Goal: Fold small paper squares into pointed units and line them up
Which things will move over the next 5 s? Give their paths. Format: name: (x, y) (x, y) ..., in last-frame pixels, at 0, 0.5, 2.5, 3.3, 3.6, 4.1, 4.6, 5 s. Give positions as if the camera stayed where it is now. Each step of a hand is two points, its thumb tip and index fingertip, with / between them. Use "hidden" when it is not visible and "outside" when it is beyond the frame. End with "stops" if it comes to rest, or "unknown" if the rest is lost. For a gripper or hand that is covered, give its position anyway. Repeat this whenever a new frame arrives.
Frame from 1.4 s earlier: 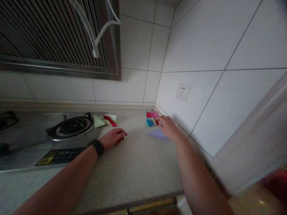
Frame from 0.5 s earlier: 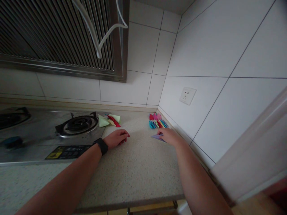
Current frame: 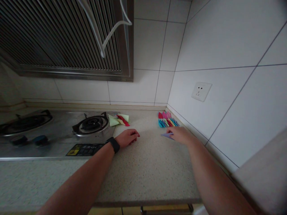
purple folded paper plane: (169, 136) (180, 136) stops
small yellow folded paper unit: (121, 122) (121, 122) (129, 130) (142, 136) (144, 136) (145, 133) (147, 135) (146, 132)
left hand: (139, 135)/(139, 138) (132, 130)/(133, 130) (126, 132)/(128, 128) (139, 137)/(140, 134) (142, 137)/(143, 134) (143, 134)/(144, 132) (146, 136)/(146, 135) (144, 133)/(143, 133)
right hand: (170, 136)/(168, 135) (164, 129)/(161, 130) (159, 134)/(155, 135) (150, 139)/(148, 135) (149, 139)/(148, 138) (149, 136)/(148, 135) (149, 136)/(148, 136) (150, 133)/(149, 133)

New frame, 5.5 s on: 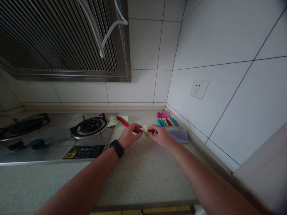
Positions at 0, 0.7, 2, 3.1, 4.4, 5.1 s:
left hand: (143, 133)/(142, 129) (145, 135)/(146, 135) (144, 134)/(142, 134) (144, 133)/(142, 136) stops

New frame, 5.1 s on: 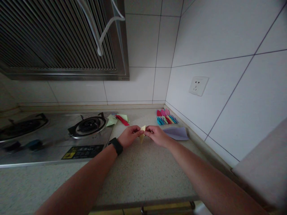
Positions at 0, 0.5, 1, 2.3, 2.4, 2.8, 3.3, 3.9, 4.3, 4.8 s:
small yellow folded paper unit: (143, 133) (143, 134) (142, 131) (144, 139) (144, 140) (143, 134) (142, 130) (141, 127) stops
left hand: (143, 131)/(142, 135) (144, 134)/(143, 137) (143, 131)/(142, 134) (145, 142)/(143, 140) (145, 143)/(143, 141) (143, 135)/(141, 135) (142, 132)/(141, 134) (142, 130)/(140, 132) (139, 128)/(139, 130) (138, 127)/(138, 125)
right hand: (144, 133)/(143, 134) (143, 135)/(141, 135) (144, 133)/(144, 133) (143, 139)/(142, 139) (143, 140)/(142, 140) (144, 134)/(145, 136) (144, 132)/(145, 133) (145, 134)/(145, 133) (148, 131)/(147, 131) (152, 129)/(151, 129)

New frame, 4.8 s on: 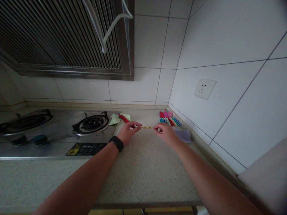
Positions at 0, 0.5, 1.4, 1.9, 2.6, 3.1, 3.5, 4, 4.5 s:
small yellow folded paper unit: (147, 127) (146, 127) (156, 121) (159, 122) stops
left hand: (141, 128)/(141, 126) (139, 125)/(139, 125) (140, 129)/(141, 125) (142, 132)/(145, 132) (143, 134)/(146, 134) (144, 134)/(146, 135) (144, 134)/(146, 135) (143, 133)/(145, 135) (138, 129)/(140, 128)
right hand: (155, 130)/(154, 130) (155, 129)/(154, 129) (157, 132)/(158, 126) (157, 132)/(161, 128) (156, 132)/(159, 128) (157, 133)/(160, 128) (157, 133)/(159, 128) (149, 144)/(146, 144) (149, 144)/(146, 143)

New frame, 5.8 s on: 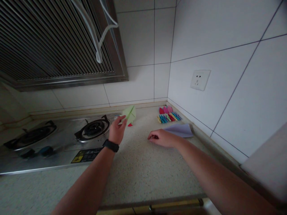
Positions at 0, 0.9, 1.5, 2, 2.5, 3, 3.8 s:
light green folded paper plane: (129, 114) (149, 128) (147, 129) (145, 131) (145, 135) (145, 132) (148, 129)
left hand: (126, 120)/(126, 117) (142, 131)/(140, 128) (146, 139)/(144, 123) (142, 131)/(142, 123) (142, 129)/(141, 130) (139, 126)/(140, 129) (137, 127)/(139, 132)
right hand: (151, 141)/(148, 141) (150, 133)/(147, 130) (147, 132)/(144, 133) (147, 132)/(149, 136) (149, 132)/(150, 132) (148, 134)/(148, 134) (153, 120)/(152, 129)

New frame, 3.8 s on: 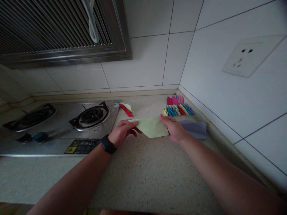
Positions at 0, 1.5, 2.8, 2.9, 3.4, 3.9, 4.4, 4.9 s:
light green folded paper plane: (151, 127) (149, 135) (153, 118) (155, 117) (153, 116) (148, 114) stops
left hand: (137, 122)/(139, 128) (148, 134)/(147, 136) (144, 127)/(146, 123) (142, 124)/(144, 121) (144, 127)/(142, 129) (144, 129)/(143, 130) (144, 128)/(141, 127) (139, 124)/(138, 122)
right hand: (160, 115)/(156, 125) (148, 137)/(145, 133) (151, 125)/(152, 126) (152, 123)/(153, 124) (152, 125)/(152, 125) (156, 119)/(156, 124) (156, 119)/(156, 123) (164, 111)/(165, 109)

